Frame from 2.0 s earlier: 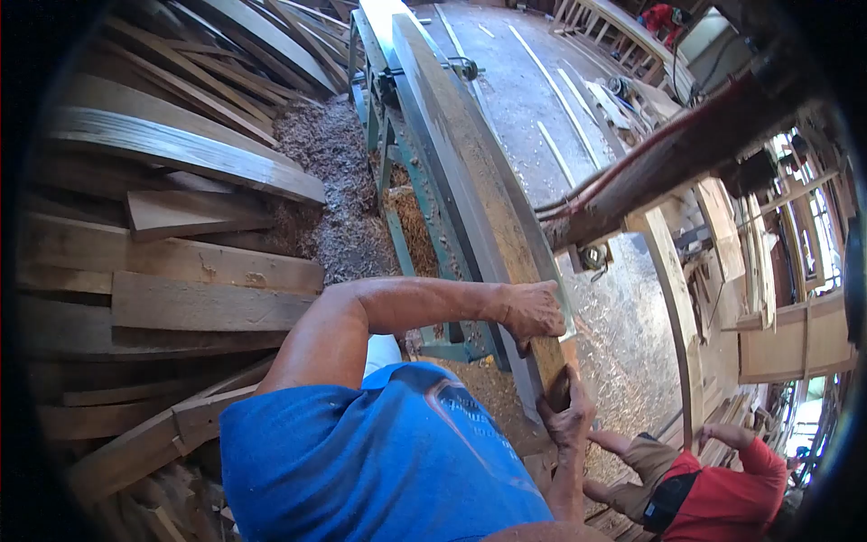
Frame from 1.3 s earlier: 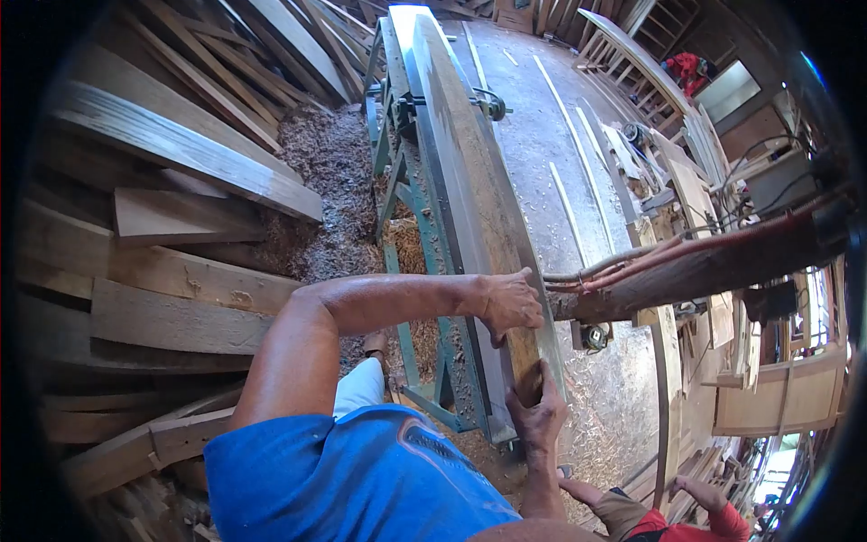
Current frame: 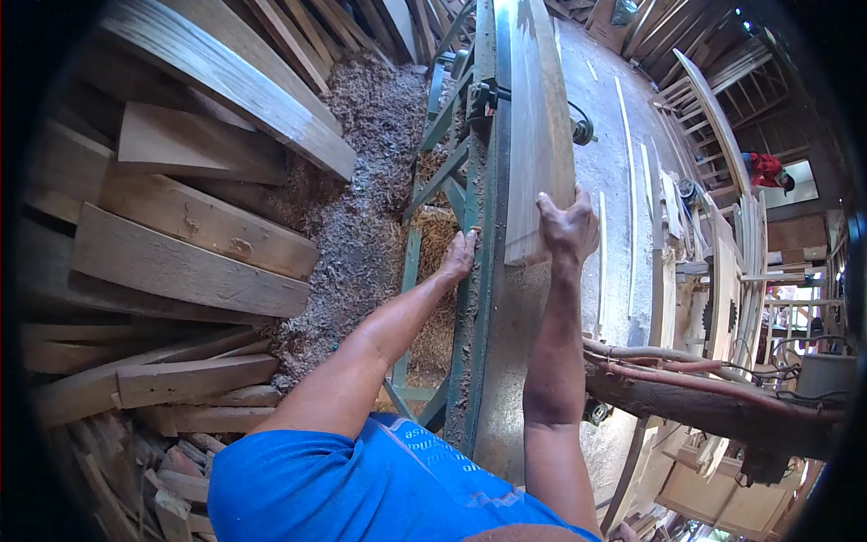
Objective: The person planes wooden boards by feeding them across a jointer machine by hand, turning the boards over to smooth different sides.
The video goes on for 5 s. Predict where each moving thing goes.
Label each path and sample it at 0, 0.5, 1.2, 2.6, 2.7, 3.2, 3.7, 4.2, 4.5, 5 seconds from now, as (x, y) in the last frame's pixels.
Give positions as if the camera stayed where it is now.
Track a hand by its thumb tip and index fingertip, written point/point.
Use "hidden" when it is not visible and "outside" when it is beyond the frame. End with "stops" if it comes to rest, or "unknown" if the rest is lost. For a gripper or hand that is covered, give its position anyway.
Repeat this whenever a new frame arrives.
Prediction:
thick wooden plank with pale planed face: (538, 122) (531, 83) (529, 47) (499, 74) (499, 115) (503, 245) (417, 200) (361, 147) (341, 112) (270, 55)
left hand: (472, 231)/(471, 238) (471, 232)/(474, 240) (474, 236)/(474, 240) (420, 188)/(438, 195) (434, 209)/(461, 222) (410, 341)/(466, 341) (378, 424)/(336, 334) (275, 371)/(302, 301) (212, 342)/(222, 182) (109, 275)/(202, 56)
right hand: (543, 198)/(579, 188) (542, 122)/(569, 121) (538, 60)/(560, 65) (530, 157)/(542, 157) (533, 210)/(537, 210) (604, 348)/(588, 332) (544, 345)/(535, 323) (504, 334)/(490, 308) (625, 308)/(524, 251) (830, 323)/(668, 146)

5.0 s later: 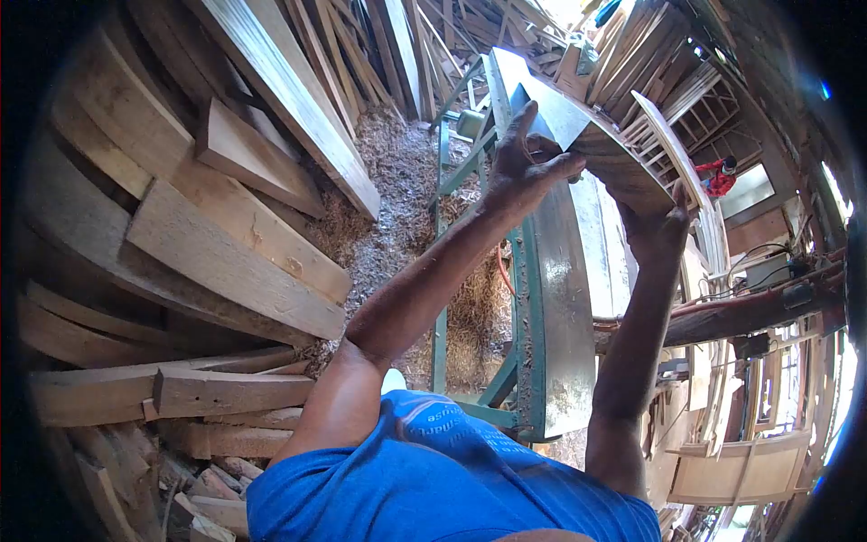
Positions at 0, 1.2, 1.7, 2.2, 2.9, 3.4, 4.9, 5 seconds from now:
thick wooden plank with pale planed face: (576, 135) (603, 335) (605, 342) (618, 406) (611, 378) (606, 324) (603, 249) (603, 238)
left hand: (581, 163)/(530, 113) (476, 435)/(473, 421) (457, 399)/(451, 385) (621, 467)/(629, 454) (612, 435)/(614, 426) (379, 461)/(366, 458) (380, 468)/(369, 470) (393, 436)/(382, 435)
right hand: (679, 185)/(638, 167) (581, 451)/(613, 422) (582, 456)/(608, 431) (574, 522)/(602, 499) (578, 499)/(606, 477) (586, 431)/(613, 407) (590, 318)/(609, 302) (589, 308)/(608, 294)

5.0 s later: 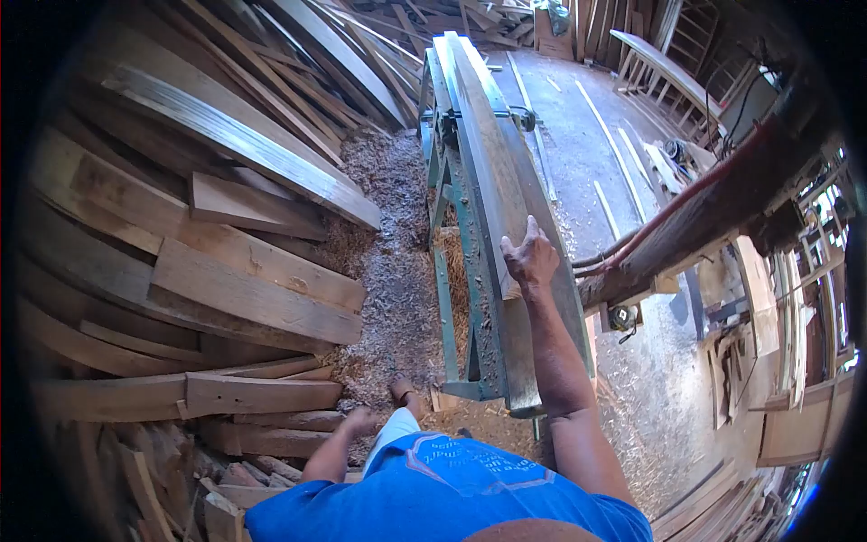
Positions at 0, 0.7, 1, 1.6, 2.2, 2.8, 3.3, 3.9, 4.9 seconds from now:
thick wooden plank with pale planed face: (493, 156) (470, 121) (462, 105) (457, 87) (455, 79) (454, 72) (451, 67) (441, 42) (416, 74)
left hand: (379, 420)/(373, 420) (474, 247)/(464, 237) (467, 235)/(460, 234) (470, 233)/(458, 231) (469, 232)/(456, 233) (469, 232)/(455, 238) (469, 233)/(454, 239) (337, 228)/(332, 237) (372, 126)/(376, 131)
right hand: (507, 240)/(535, 218) (485, 170)/(510, 155) (476, 145)/(498, 131) (468, 114)/(488, 103) (464, 97)/(481, 92) (460, 83)/(478, 76) (458, 75)/(473, 69) (451, 74)/(466, 72) (389, 131)/(399, 139)

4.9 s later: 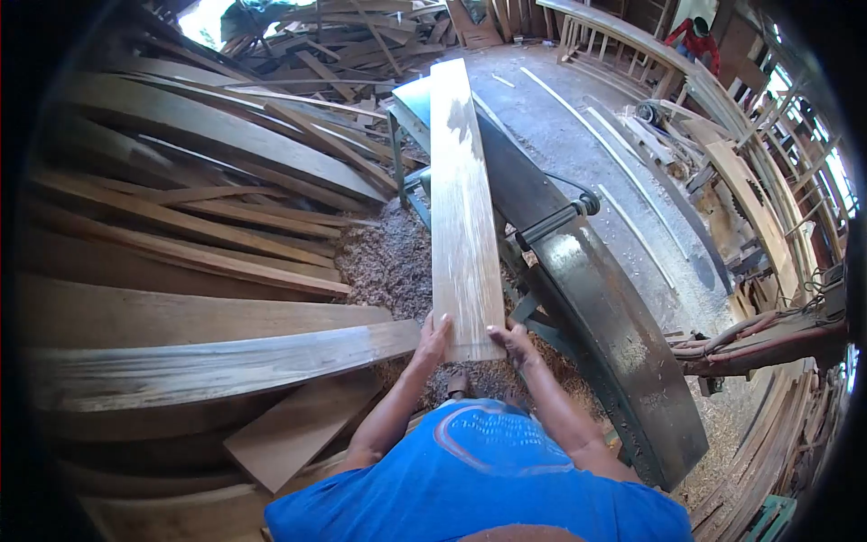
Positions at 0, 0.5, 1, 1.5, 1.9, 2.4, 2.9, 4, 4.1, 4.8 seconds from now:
thick wooden plank with pale planed face: (463, 203) (467, 212) (499, 251) (570, 324) (539, 401) (563, 422) (629, 438) (710, 463) (714, 468) (703, 514)
left hand: (447, 315)/(443, 308) (448, 333)/(435, 329) (495, 408)/(503, 404) (520, 358)/(531, 370) (526, 296)/(544, 301) (610, 319)/(626, 326) (731, 453)/(738, 445) (760, 533)/(766, 522) (758, 536)/(762, 527) (729, 505)/(729, 509)
right hand: (488, 327)/(489, 318) (482, 336)/(486, 333) (530, 405)/(536, 391) (625, 498)/(660, 464) outside outside outside outside outside unknown

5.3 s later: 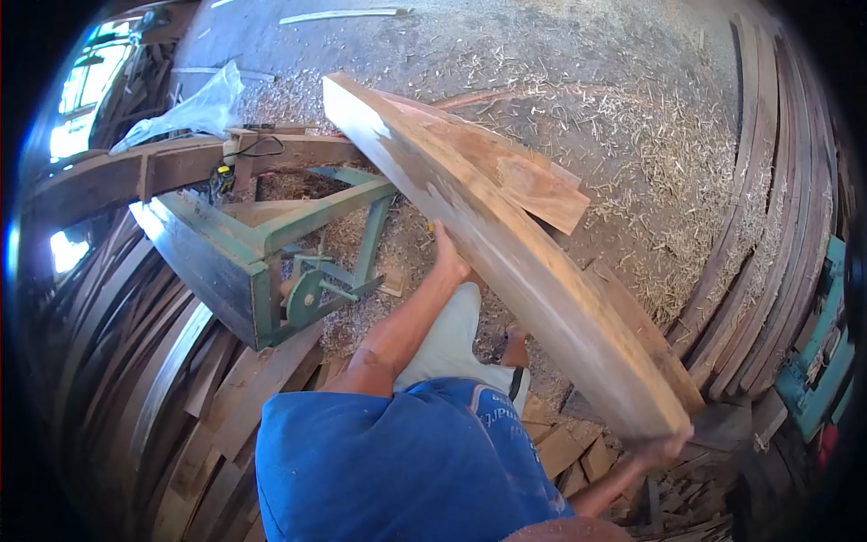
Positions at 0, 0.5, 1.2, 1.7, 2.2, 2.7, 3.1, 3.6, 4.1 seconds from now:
thick wooden plank with pale planed face: (501, 244) (476, 199) (474, 153) stops
rough brown wooden plank: (646, 332) (646, 332) (646, 332) (646, 332) (646, 332) (650, 355) (623, 373) (604, 404) (584, 423)
left hand: (437, 214)/(469, 209) (416, 165)/(426, 172) (490, 253)/(482, 251) (545, 359)/(535, 358) (611, 380)/(602, 368) (572, 381)/(559, 369) (621, 369)/(606, 366) (607, 397)/(600, 390) (588, 443)/(583, 434)
right hand: (689, 431)/(681, 414) (643, 237)/(639, 253) (729, 424)/(723, 406) (703, 431)/(701, 420) (687, 416)/(688, 426) (696, 407)/(690, 402) (644, 456)/(634, 458) (612, 493)/(597, 493) (654, 484)/(648, 479)

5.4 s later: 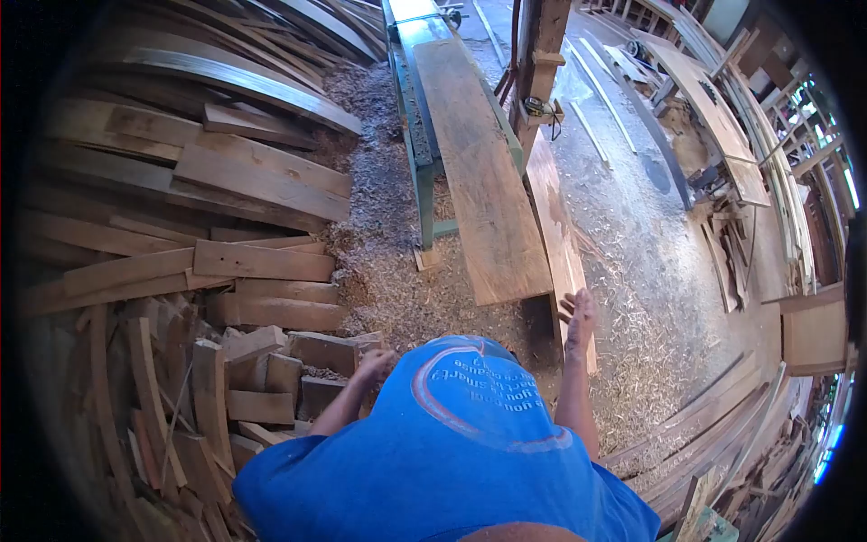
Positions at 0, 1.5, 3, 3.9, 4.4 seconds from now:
rough brown wooden plank: (477, 169) (443, 69) (429, 53) (424, 40) (421, 32)
left hand: (398, 352)/(397, 357) (472, 146)/(456, 131) (455, 111)/(442, 98) (450, 94)/(437, 83) (441, 72)/(430, 62)
right hand: (580, 292)/(579, 288) (489, 131)/(497, 123) (472, 100)/(479, 95) (465, 84)/(471, 80) (454, 62)/(462, 59)

